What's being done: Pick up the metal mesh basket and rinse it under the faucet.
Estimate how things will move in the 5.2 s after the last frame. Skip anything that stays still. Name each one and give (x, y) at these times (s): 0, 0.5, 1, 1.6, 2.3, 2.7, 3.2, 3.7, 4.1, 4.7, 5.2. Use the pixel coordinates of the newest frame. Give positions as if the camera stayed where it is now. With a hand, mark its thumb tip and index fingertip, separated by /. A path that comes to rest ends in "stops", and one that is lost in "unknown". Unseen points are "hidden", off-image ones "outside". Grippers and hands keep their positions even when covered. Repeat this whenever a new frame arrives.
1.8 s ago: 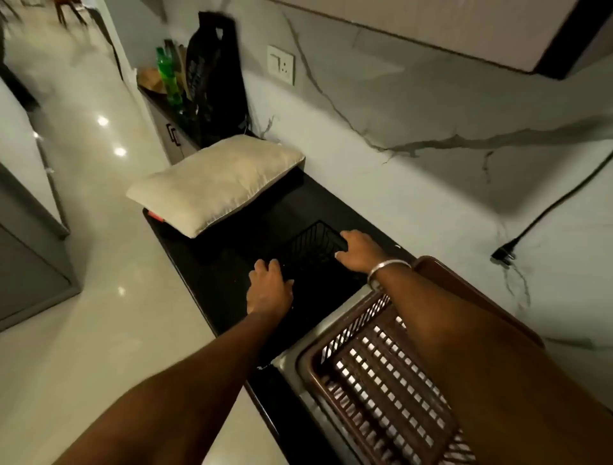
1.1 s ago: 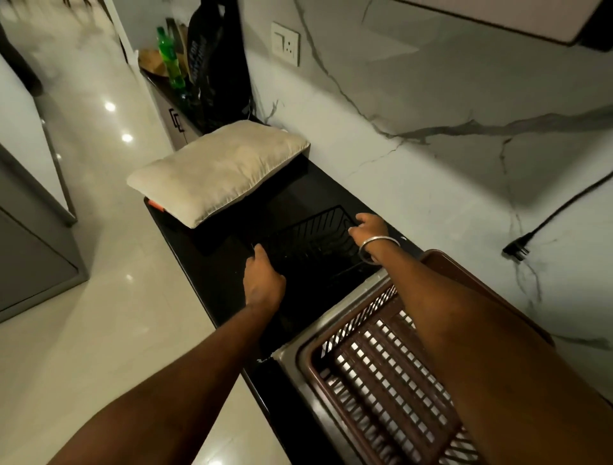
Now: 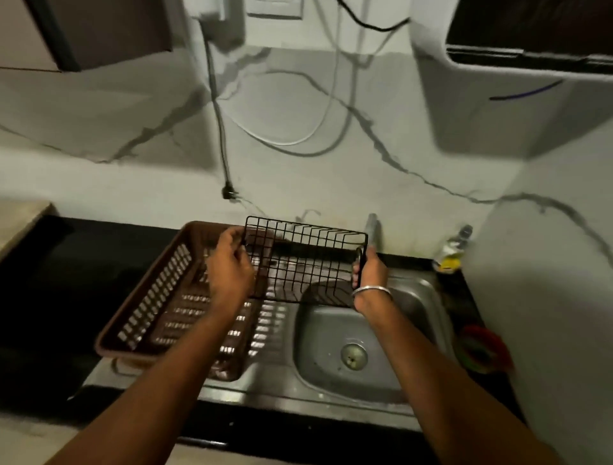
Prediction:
black wire mesh basket: (304, 261) (360, 299) (356, 305) (357, 290) (368, 301) (362, 291) (353, 295) (358, 297) (356, 293) (354, 287) (361, 285)
left hand: (242, 252)/(241, 229) (325, 264)/(328, 252) (347, 245)/(363, 266) (337, 238)/(358, 258) (342, 252)/(343, 257) (350, 245)/(359, 263) (338, 248)/(344, 262) (352, 262)/(343, 274) (344, 257)/(340, 273) (338, 248)/(343, 269) (349, 250)/(343, 263)
right hand: (367, 247)/(357, 256) (401, 308)/(399, 310) (391, 305)/(385, 305) (350, 250)/(348, 254) (360, 256)/(361, 261) (355, 252)/(360, 261) (356, 252)/(359, 264) (353, 255)/(356, 263) (357, 253)/(356, 266) (352, 259)/(350, 259) (349, 247)/(357, 262)

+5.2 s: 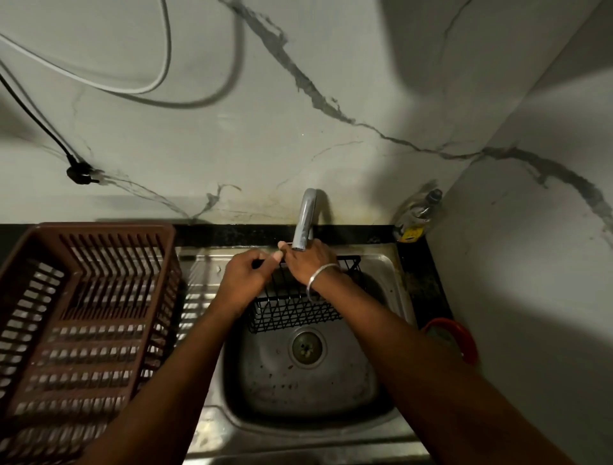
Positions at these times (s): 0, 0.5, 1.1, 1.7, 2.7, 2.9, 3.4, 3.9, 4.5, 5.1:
black wire mesh basket: (299, 295) (292, 296) (289, 304) (280, 320) (296, 318) (292, 316) (294, 311) stops
left hand: (278, 252)/(271, 272) (259, 256)/(250, 283) (243, 277)/(245, 301) (272, 274)/(277, 293) (276, 259)/(294, 265) (266, 263)/(284, 267) (284, 257)/(288, 276) (257, 274)/(266, 288) (272, 264)/(267, 288) (277, 255)/(273, 274)
right hand: (280, 242)/(295, 255) (289, 263)/(297, 248) (298, 249)/(305, 246) (286, 261)/(293, 238) (289, 246)/(291, 257) (281, 255)/(289, 254) (277, 243)/(298, 249) (290, 253)/(291, 252) (276, 248)/(277, 268) (288, 247)/(296, 264)

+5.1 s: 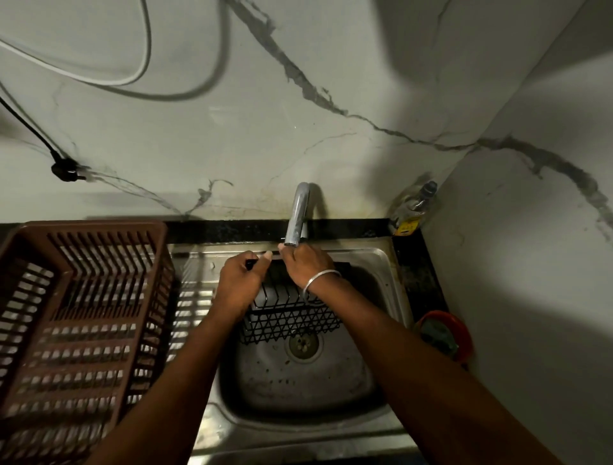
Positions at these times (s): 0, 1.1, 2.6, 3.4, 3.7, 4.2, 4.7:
black wire mesh basket: (291, 303) (280, 298) (284, 307) (292, 303) (292, 304) (286, 300) (285, 285)
left hand: (270, 250)/(267, 270) (231, 269)/(229, 286) (243, 269)/(261, 289) (252, 266)/(277, 282) (252, 266)/(276, 286) (244, 266)/(268, 285) (237, 266)/(266, 281)
right hand: (281, 242)/(291, 259) (294, 247)/(300, 243) (271, 258)/(285, 235) (265, 261)/(283, 225) (267, 262)/(282, 228) (277, 264)/(295, 232) (277, 283)/(299, 249)

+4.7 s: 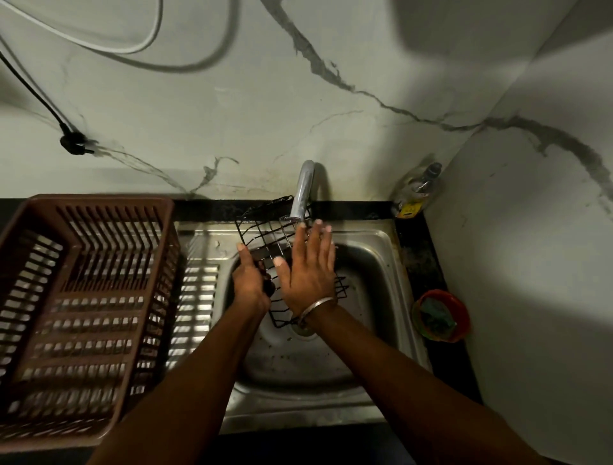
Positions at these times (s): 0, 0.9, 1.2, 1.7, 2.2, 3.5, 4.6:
black wire mesh basket: (289, 261) (279, 248) (296, 252) (284, 251) (282, 257) (298, 263) (295, 258)
left hand: (242, 243)/(270, 258) (230, 242)/(256, 258) (247, 251)/(273, 260) (241, 245)/(265, 262) (238, 259)/(264, 268) (268, 241)/(259, 258) (257, 219)/(258, 240)
right hand: (282, 258)/(304, 225) (289, 292)/(303, 259) (274, 284)/(283, 248) (283, 235)/(290, 203) (282, 239)/(295, 214) (301, 224)/(308, 227) (303, 240)/(318, 221)

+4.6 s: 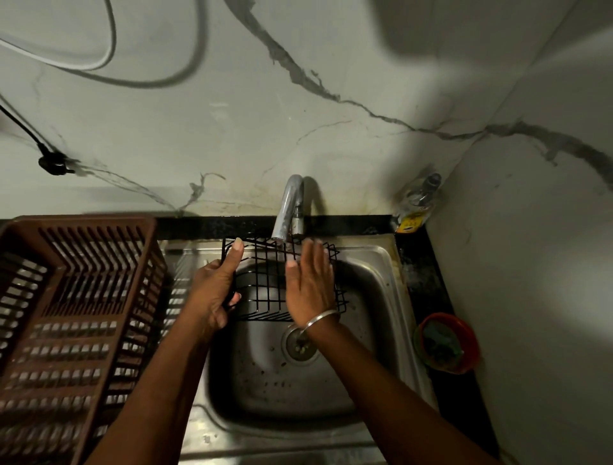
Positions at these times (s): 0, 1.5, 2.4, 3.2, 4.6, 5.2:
black wire mesh basket: (282, 280) (263, 294) (258, 291) (281, 282) (294, 313) (285, 315)
left hand: (238, 239)/(243, 260) (192, 295)/(217, 318) (188, 303)/(213, 322) (216, 256)/(239, 283) (271, 233)/(281, 246) (275, 246)/(287, 245)
right hand: (289, 260)/(307, 239) (278, 282)/(294, 245) (288, 299)/(306, 264) (248, 270)/(264, 230) (288, 241)/(282, 239) (261, 282)/(286, 243)

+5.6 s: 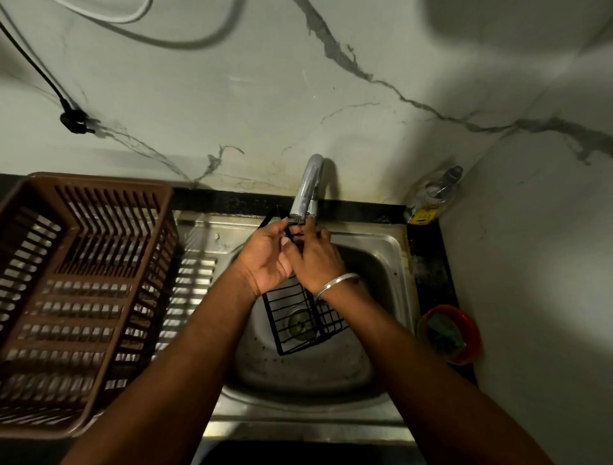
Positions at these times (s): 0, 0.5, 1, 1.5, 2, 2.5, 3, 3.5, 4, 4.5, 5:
black wire mesh basket: (301, 290) (303, 285) (322, 281) (323, 289) (323, 289) (327, 289) (313, 286) (309, 269) (313, 274) (329, 259) (333, 260)
left hand: (290, 222)/(310, 224) (259, 227)/(270, 235) (269, 205)/(287, 227) (276, 209)/(295, 229) (273, 213)/(290, 232) (274, 216)/(291, 239) (260, 213)/(280, 233) (255, 200)/(273, 221) (246, 229)/(266, 238) (243, 236)/(271, 245) (274, 236)/(285, 249)
right hand: (284, 239)/(310, 214) (321, 227)/(309, 236) (278, 267)/(273, 237) (288, 260)/(305, 231) (281, 266)/(292, 235) (288, 274)/(288, 235) (285, 284)/(283, 246) (291, 286)/(286, 247) (287, 267)/(314, 244) (295, 266)/(319, 238) (311, 254)/(315, 235)

